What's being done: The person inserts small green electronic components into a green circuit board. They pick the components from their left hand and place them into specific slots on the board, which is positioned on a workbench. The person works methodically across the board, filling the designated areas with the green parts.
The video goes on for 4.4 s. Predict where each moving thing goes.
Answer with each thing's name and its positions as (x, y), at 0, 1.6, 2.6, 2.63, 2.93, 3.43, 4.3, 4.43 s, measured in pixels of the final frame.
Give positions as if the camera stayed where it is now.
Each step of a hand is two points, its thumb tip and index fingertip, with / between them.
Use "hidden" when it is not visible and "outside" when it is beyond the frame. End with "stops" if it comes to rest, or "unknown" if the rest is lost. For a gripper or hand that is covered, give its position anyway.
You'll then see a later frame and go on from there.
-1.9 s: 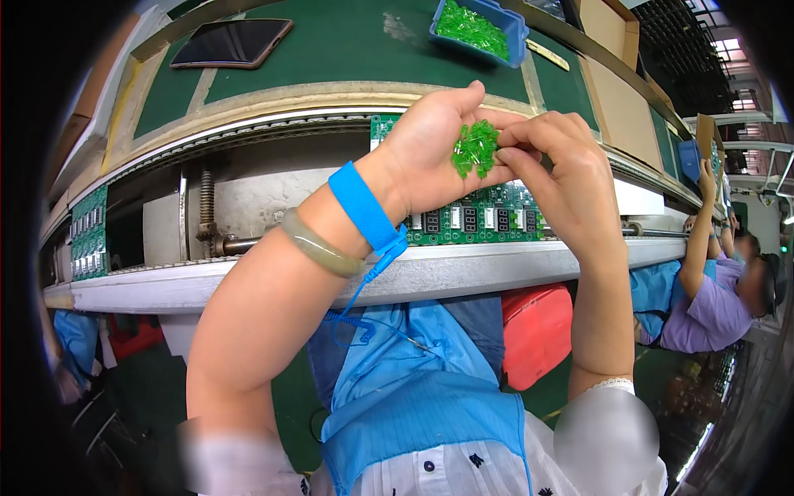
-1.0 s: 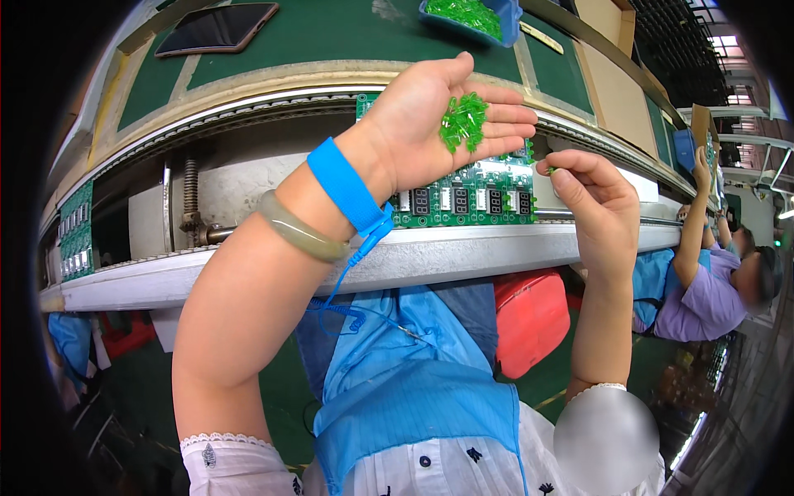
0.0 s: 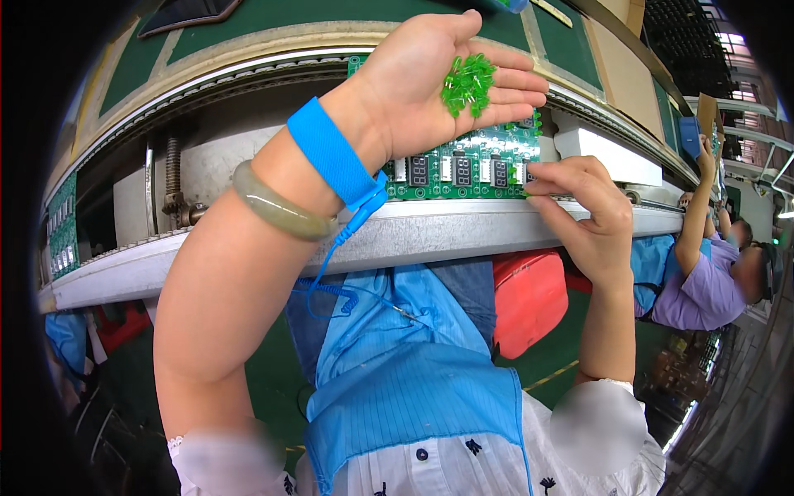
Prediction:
handful of green LEDs: (468, 84) outside (307, 22) (306, 22) hidden hidden hidden hidden
green circuit board panel: (449, 144) (504, 125) (732, 222) (733, 224) (756, 227) stops
left hand: (474, 19)/(540, 69) outside outside outside outside outside outside outside
right hand: (539, 198)/(533, 165) (333, 237)/(347, 198) (603, 165)/(611, 171) (611, 164)/(617, 171) (584, 166)/(586, 164) (598, 175)/(597, 174) stops

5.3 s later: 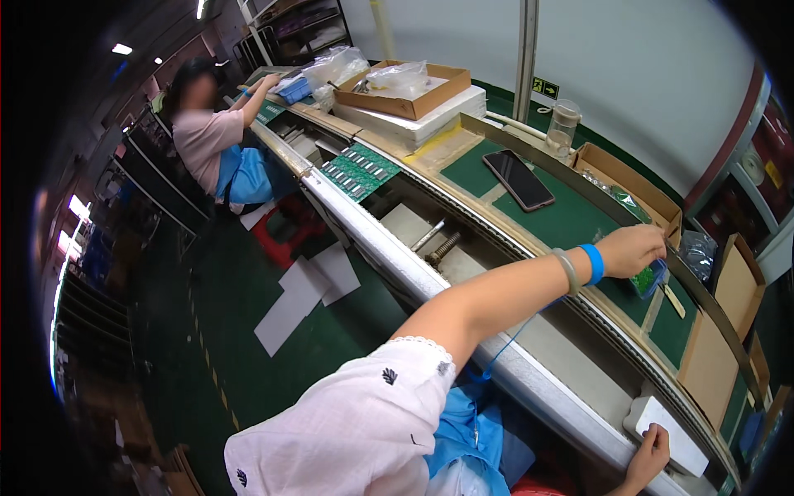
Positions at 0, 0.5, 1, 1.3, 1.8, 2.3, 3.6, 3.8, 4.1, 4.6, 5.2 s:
green circuit board panel: (360, 170) (365, 166) (386, 183) (443, 228) (579, 345) (583, 357) stops
small green LED: hidden hidden hidden hidden hidden hidden hidden (644, 299) (629, 315) (622, 320) (608, 331)
left hand: (658, 257)/(661, 253) (412, 158)/(386, 161) (422, 190)/(398, 170) (476, 246)/(466, 213) (578, 407)/(606, 370) (622, 256)/(626, 250) (646, 253)/(647, 252) (620, 270)/(627, 270) (601, 290)/(610, 291) (594, 298)/(599, 294) (590, 297)/(596, 295)
right hand: (655, 428)/(651, 429) (656, 425)/(652, 429) (657, 428)/(654, 431) (656, 430)/(653, 433) (658, 417)/(659, 414) (654, 295)/(665, 280) (659, 267)/(660, 258) (647, 301)/(641, 291) (631, 319)/(629, 307) (624, 321)/(624, 313) (611, 335)/(613, 331)

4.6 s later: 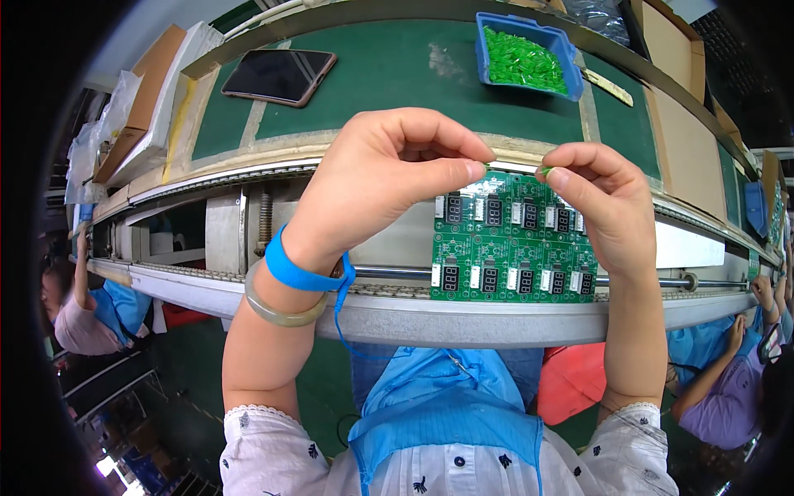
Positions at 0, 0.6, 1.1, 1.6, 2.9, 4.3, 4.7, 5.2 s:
small green LED: (545, 172) (529, 193) (510, 205) stops
small green LED: (486, 166) (480, 169) (484, 170) (482, 172) (471, 200) hidden hidden hidden
left hand: (473, 174)/(479, 158) (466, 172)/(475, 159) (476, 174)/(480, 152) (476, 172)/(486, 153) (457, 200)/(480, 178) (514, 41)/(509, 33) (507, 33)/(504, 27) (523, 46)/(517, 48)
right hand: (549, 175)/(541, 157) (538, 197)/(539, 188) (526, 206)/(529, 196) (524, 210)/(526, 200) (540, 195)/(546, 189) (546, 50)/(547, 48) (543, 46)/(544, 37) (577, 95)/(561, 81)

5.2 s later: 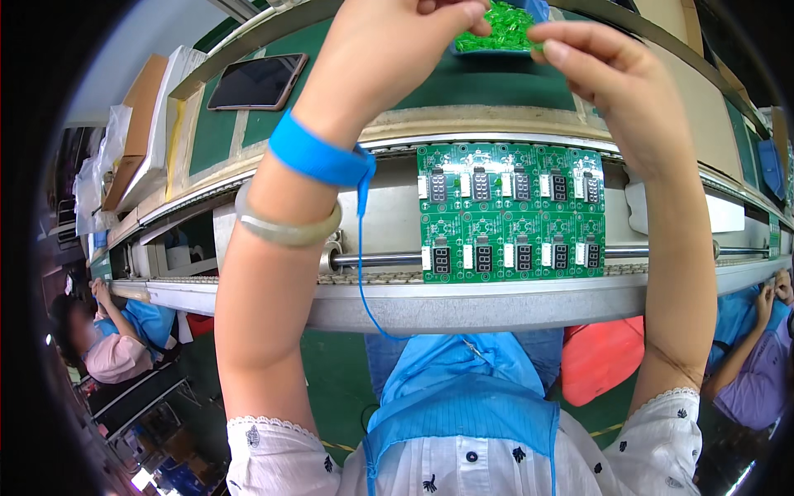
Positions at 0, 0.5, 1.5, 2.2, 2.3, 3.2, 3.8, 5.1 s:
small green LED: (538, 48) (533, 131) (522, 155) (495, 185) stops
small green LED: hidden (464, 130) (458, 147) (464, 158) (464, 158) (447, 168) (467, 164) (458, 192)
left hand: (482, 8)/(479, 12) (454, 131)/(466, 119) (445, 152)/(453, 134) (447, 163)/(447, 150) (446, 163)/(450, 151) (438, 164)/(448, 156) (451, 167)/(452, 156) (435, 191)/(439, 180)
right hand: (552, 50)/(534, 39) (541, 136)/(521, 117) (533, 157)/(519, 138) (519, 191)/(515, 181) (519, 191)/(515, 181) (523, 190)/(519, 181) (525, 191)/(519, 179) (538, 162)/(542, 153)

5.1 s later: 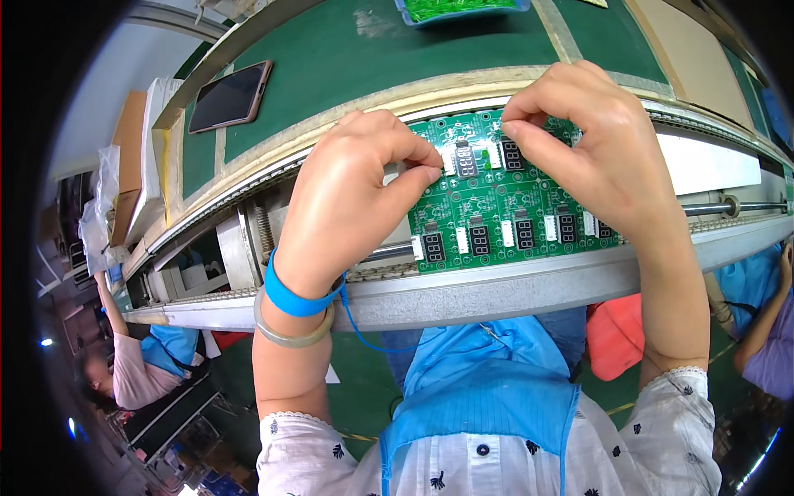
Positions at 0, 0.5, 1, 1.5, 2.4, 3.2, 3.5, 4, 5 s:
small green LED: hidden hidden hidden hidden hidden hidden (566, 30) (565, 103) (572, 137)
left hand: (418, 174)/(421, 162) (420, 175)/(421, 166) (415, 176)/(419, 166) (414, 177)/(421, 165) outside outside (475, 61)/(482, 45) (486, 128)/(489, 106) (476, 137)/(483, 120)
right hand: (524, 125)/(527, 114) (521, 128)/(523, 114) (522, 129)/(527, 114) (522, 129)/(527, 114) outside outside (585, 36)/(555, 19) (570, 109)/(552, 86) (589, 139)/(573, 120)

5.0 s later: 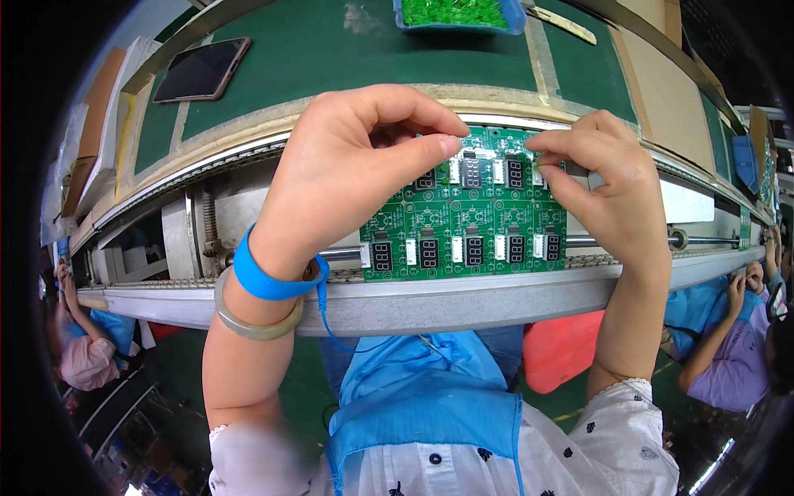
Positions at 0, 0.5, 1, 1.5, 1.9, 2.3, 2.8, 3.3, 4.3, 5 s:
small green LED: (462, 141) (470, 146) (470, 146) (470, 146) (471, 149) (484, 160) (485, 163) (486, 161) hidden hidden
left hand: (444, 150)/(453, 133) (451, 156)/(455, 138) (449, 156)/(457, 138) (451, 155)/(458, 135) (454, 151)/(460, 136) (466, 160)/(469, 150) (471, 162)/(470, 153) (469, 160)/(468, 151) (480, 144)/(481, 121) outside
right hand: (554, 166)/(542, 147) (552, 170)/(535, 147) (554, 170)/(531, 136) (550, 170)/(538, 137) (561, 143)/(561, 119) (566, 136)/(567, 118) (575, 133)/(576, 117) (575, 133)/(577, 120) (575, 134)/(573, 126) (442, 12)/(441, 12)

